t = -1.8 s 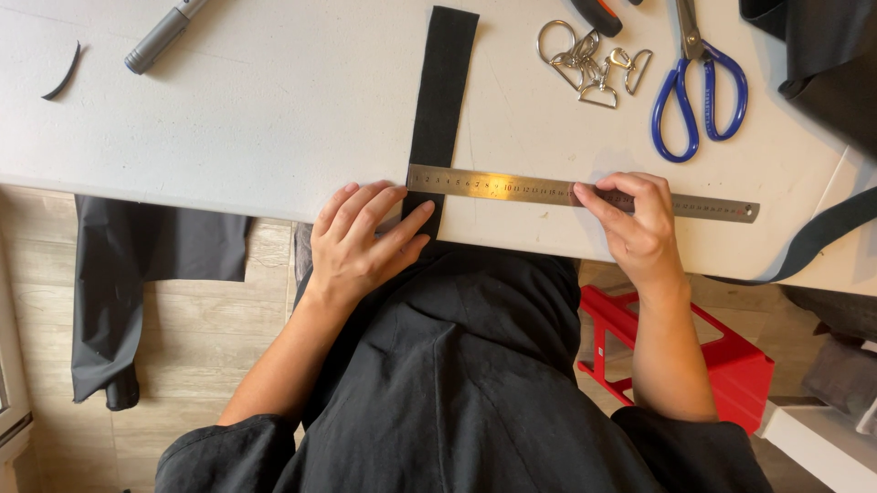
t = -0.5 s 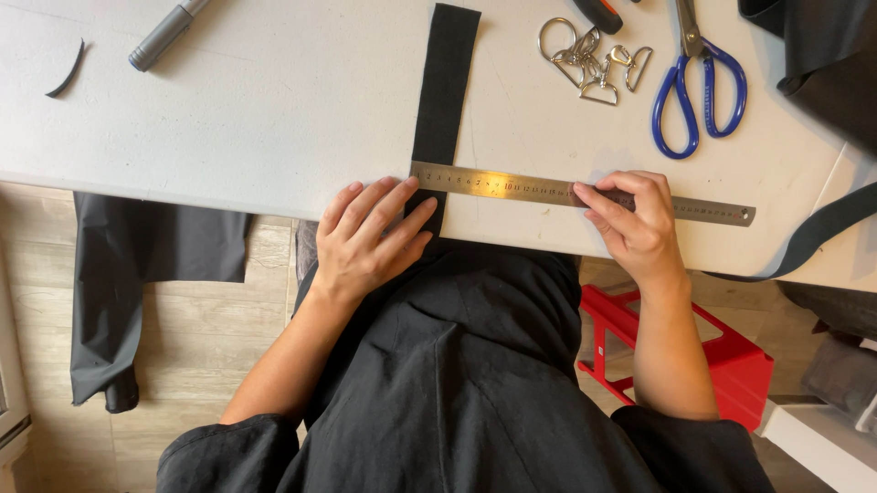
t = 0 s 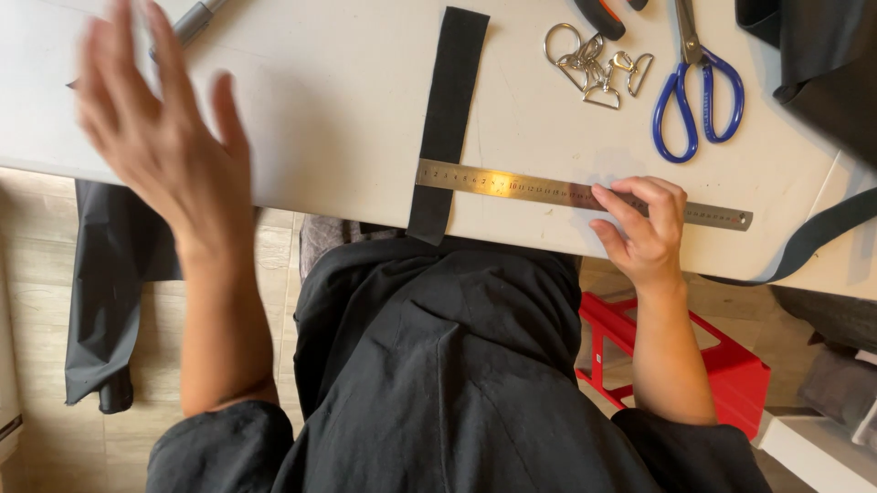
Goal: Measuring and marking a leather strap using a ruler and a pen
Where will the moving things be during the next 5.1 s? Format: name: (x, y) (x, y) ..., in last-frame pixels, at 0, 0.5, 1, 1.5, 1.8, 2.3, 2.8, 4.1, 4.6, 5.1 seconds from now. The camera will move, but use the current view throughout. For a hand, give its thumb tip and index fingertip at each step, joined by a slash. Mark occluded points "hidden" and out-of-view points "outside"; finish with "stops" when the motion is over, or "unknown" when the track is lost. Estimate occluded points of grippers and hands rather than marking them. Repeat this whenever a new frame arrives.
black leather strap: (447, 126) (447, 126) (445, 129) (444, 124) (445, 121) (444, 120) (444, 120) (441, 171) (442, 187) (442, 184)
steel ruler: (584, 196) (582, 201) (582, 201) (580, 196) (578, 191) (578, 189) (578, 189) (594, 170) (591, 177) (587, 180)
silver pen with blue tip: (208, 5) (494, 281) (577, 177) (513, 164) (511, 167) (509, 167) (509, 169) (559, 162) (556, 172) (556, 171)
grey pen cap: (188, 25) (324, 170) (422, 275) (403, 233) (403, 229) (403, 227) (404, 226) (437, 286) (437, 260) (449, 237)
left hand: (216, 55)/(146, 2) (438, 270)/(432, 259) (439, 287)/(425, 258) (426, 248)/(404, 221) (423, 247)/(403, 222) (423, 246)/(401, 223) (424, 244)/(400, 222) (452, 299)/(451, 257) (453, 275)/(452, 233) (462, 246)/(455, 215)
right hand: (596, 222)/(598, 188) (508, 347)/(501, 247) (542, 180)/(518, 159) (461, 167)/(469, 159) (459, 165)/(463, 160) (459, 164)/(462, 157) (458, 165)/(461, 160) (512, 159)/(527, 142) (511, 167)/(526, 155) (509, 166)/(525, 157)

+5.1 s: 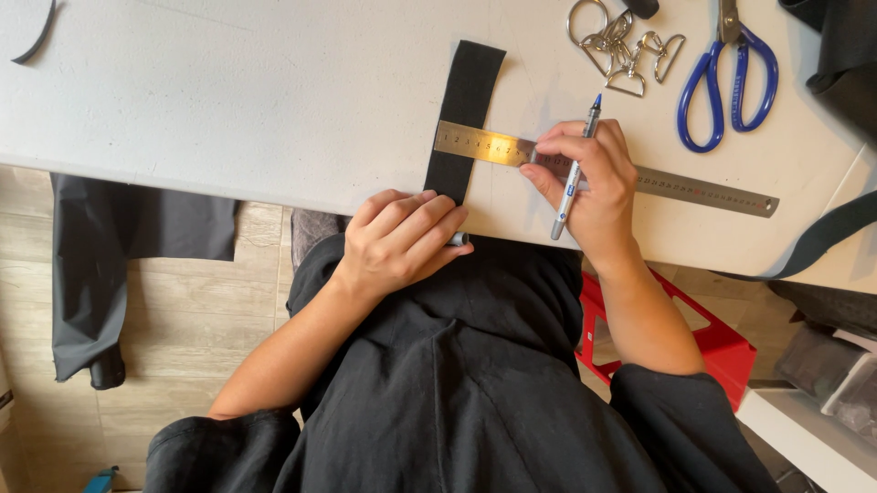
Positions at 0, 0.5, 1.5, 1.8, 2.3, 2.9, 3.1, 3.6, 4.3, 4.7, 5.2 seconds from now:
black leather strap: (449, 174) (453, 160) (465, 100) (463, 101) (462, 101) (462, 102) (462, 101) (456, 171) (461, 154) (476, 137) (478, 139)
silver pen with blue tip: (577, 167) (575, 164) (547, 133) (540, 132) (540, 132) (542, 129) (546, 130) (584, 179) (602, 165) (599, 173) (597, 171)
grey pen cap: (459, 238) (460, 212) (463, 210) (462, 211) (462, 211) (463, 212) (463, 212) (454, 237) (466, 223) (481, 176) (477, 177)
left hand: (471, 246)/(464, 210) (465, 208)/(463, 185) (470, 205)/(460, 187) (468, 203)/(460, 187) (466, 204)/(461, 186) (466, 203)/(462, 188) (468, 205)/(461, 188) (467, 242)/(458, 212) (474, 222)/(464, 199) (482, 170)/(475, 142) (486, 173)/(478, 140)
right hand: (524, 157)/(542, 149) (523, 157)/(540, 146) (483, 128)/(490, 122) (477, 129)/(485, 123) (477, 125)/(485, 122) (478, 124)/(487, 118) (482, 121)/(488, 116) (534, 162)/(546, 144) (549, 144)/(571, 135) stops

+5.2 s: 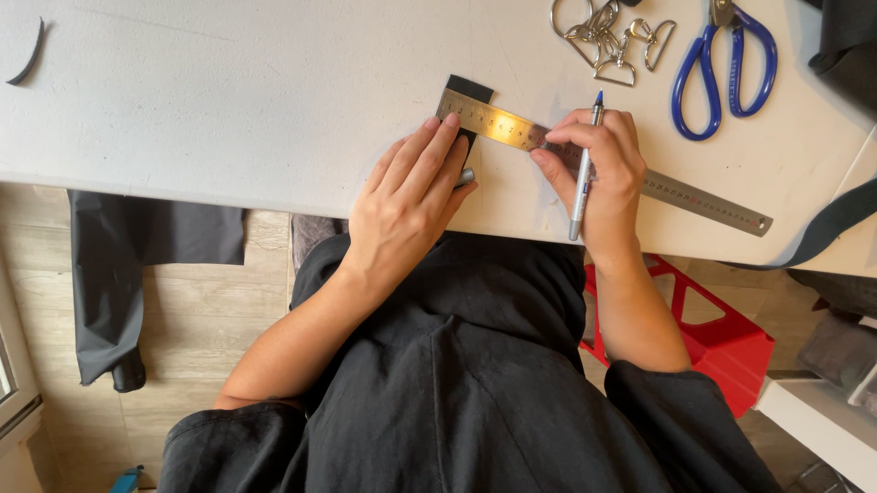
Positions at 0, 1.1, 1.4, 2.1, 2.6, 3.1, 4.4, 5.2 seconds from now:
black leather strap: (465, 138) (462, 135) (461, 134) (463, 137) (454, 140) (437, 156) (438, 101) (429, 102)
steel ruler: (604, 167) (612, 166) (612, 165) (612, 166) (617, 174) (650, 167) (623, 177) (579, 191)
silver pen with blue tip: (586, 166) (553, 103) (551, 105) (551, 103) (611, 148) (654, 180) (607, 180) (566, 203)
grey pen cap: (466, 177) (464, 177) (463, 176) (466, 176) (465, 216) hidden (442, 253) (431, 241)
left hand: (475, 173)/(464, 139) (471, 172)/(462, 141) (471, 173)/(463, 141) (473, 174)/(464, 143) (470, 215)/(471, 187) (427, 243)/(435, 214) (441, 250)/(444, 224) (423, 234)/(435, 215)
right hand: (538, 144)/(554, 135) (487, 98)/(497, 94) (487, 102)/(495, 96) (486, 97)/(497, 95) (573, 113)/(575, 88) (621, 142)/(639, 143) (568, 161)/(567, 150) (524, 189)/(531, 163)

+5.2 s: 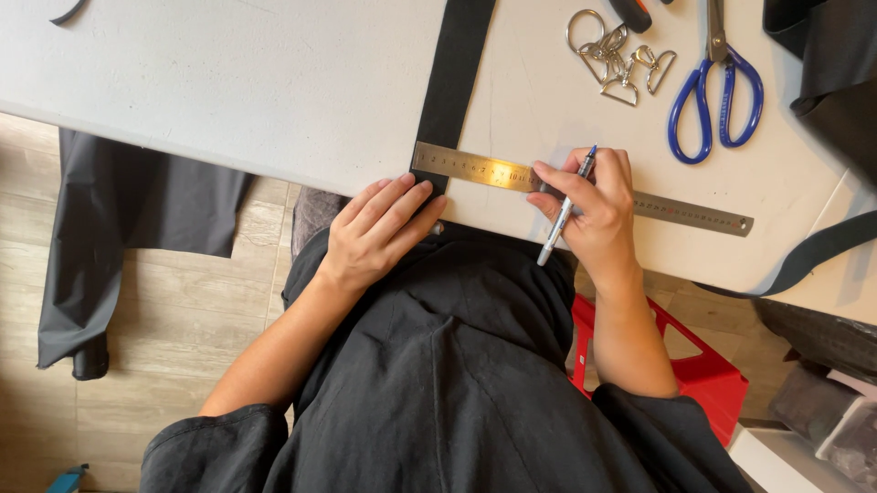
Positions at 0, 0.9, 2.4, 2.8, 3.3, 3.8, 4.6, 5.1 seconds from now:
black leather strap: (451, 93) (450, 93) (448, 97) (447, 96) (453, 94) (443, 150) (460, 135) (457, 140)
steel ruler: (582, 192) (582, 192) (575, 191) (577, 190) (589, 161) (595, 155) (603, 159) (604, 158)
silver pen with blue tip: (567, 205) (564, 207) (565, 205) (563, 204) (570, 174) (578, 172) (587, 176) (587, 175)
grey pen cap: (437, 227) (440, 226) (440, 226) (439, 224) (425, 260) (424, 295) (453, 206) (453, 205)
left hand: (430, 219)/(443, 203) (438, 211)/(445, 202) (436, 204)/(444, 201) (437, 201)/(443, 203) (437, 230)/(437, 231) (436, 275)/(436, 265) (456, 201)/(465, 165) (458, 195)/(465, 165)
right hand: (529, 189)/(538, 165) (529, 186)/(536, 165) (527, 186)/(535, 166) (526, 185)/(535, 164) (531, 156)/(543, 136) (538, 151)/(553, 132) (553, 154)/(567, 135) (553, 155)/(565, 135)

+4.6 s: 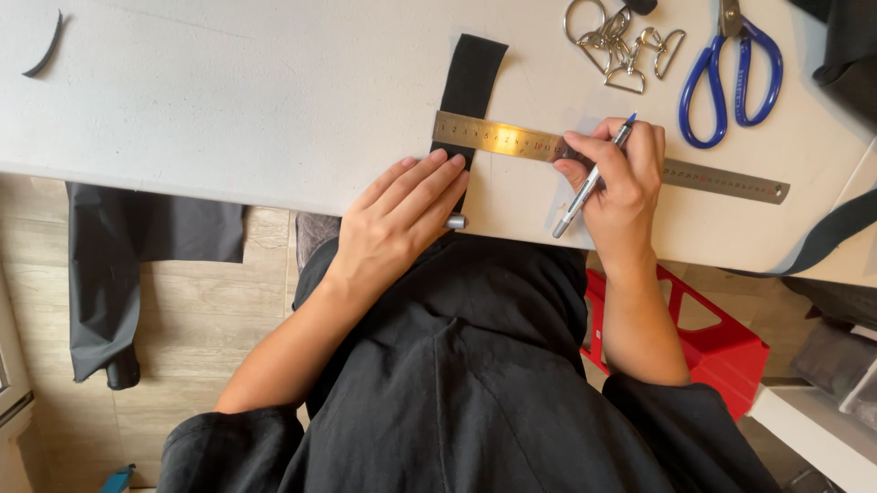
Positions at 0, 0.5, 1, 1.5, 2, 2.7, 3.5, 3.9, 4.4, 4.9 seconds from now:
black leather strap: (458, 148) (455, 150) (457, 149) (453, 153) (453, 153) (453, 153) (454, 153) (458, 143) (470, 147) (475, 117)
steel ruler: (611, 160) (611, 159) (613, 155) (613, 155) (614, 156) (613, 154) (614, 154) (636, 162) (644, 187) (637, 174)
silver pen with blue tip: (595, 175) (595, 174) (597, 169) (596, 170) (597, 170) (597, 170) (598, 169) (620, 175) (617, 202) (609, 183)
grey pen cap: (456, 222) (456, 218) (454, 220) (444, 241) (445, 239) (445, 237) (446, 235) (456, 223) (491, 89) (463, 255)
left hand: (459, 217)/(465, 178) (461, 208)/(466, 176) (455, 207)/(468, 179) (452, 227)/(459, 198) (453, 231)/(461, 196) (455, 228)/(462, 196) (457, 221)/(461, 193) (464, 212)/(463, 183) (491, 92)/(496, 43) (468, 233)/(473, 219)
right hand: (557, 154)/(571, 133) (558, 156)/(569, 133) (559, 151)/(568, 129) (558, 150)/(570, 129) (558, 150)/(571, 129) (559, 150)/(571, 131) (558, 149)/(572, 130) (589, 144)/(606, 144) (575, 180)/(595, 171) (569, 154)/(587, 153)

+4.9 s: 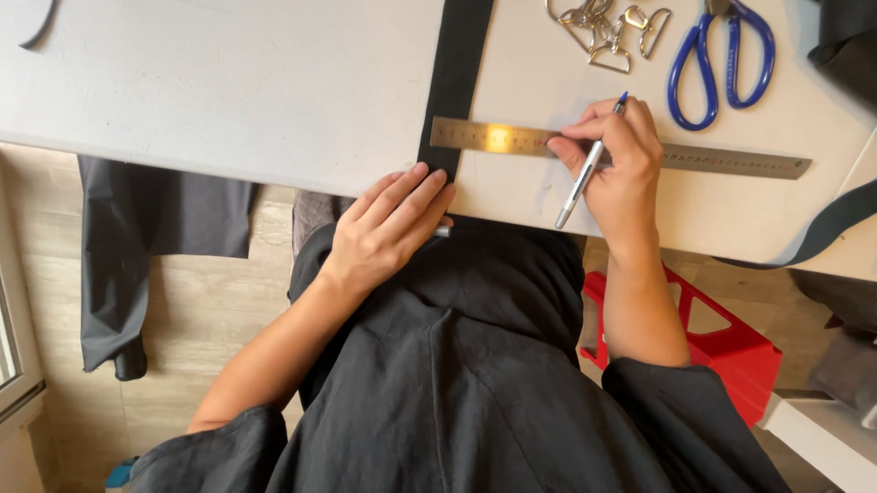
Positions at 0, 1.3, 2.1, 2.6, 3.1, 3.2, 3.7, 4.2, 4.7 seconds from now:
steel ruler: (619, 151) (600, 153) (596, 154) (594, 154) stops
silver pen with blue tip: (592, 160) (569, 169) (569, 170) (570, 171) (569, 171) (569, 171) (570, 167) (587, 163) (531, 110)
right hand: (551, 131)/(570, 130) (526, 146)/(542, 130) (525, 147)/(542, 134) (525, 148)/(542, 133) (527, 148)/(544, 135) (526, 149)/(543, 135) (527, 148)/(541, 133) (557, 138)/(550, 105) (467, 117)/(475, 113)

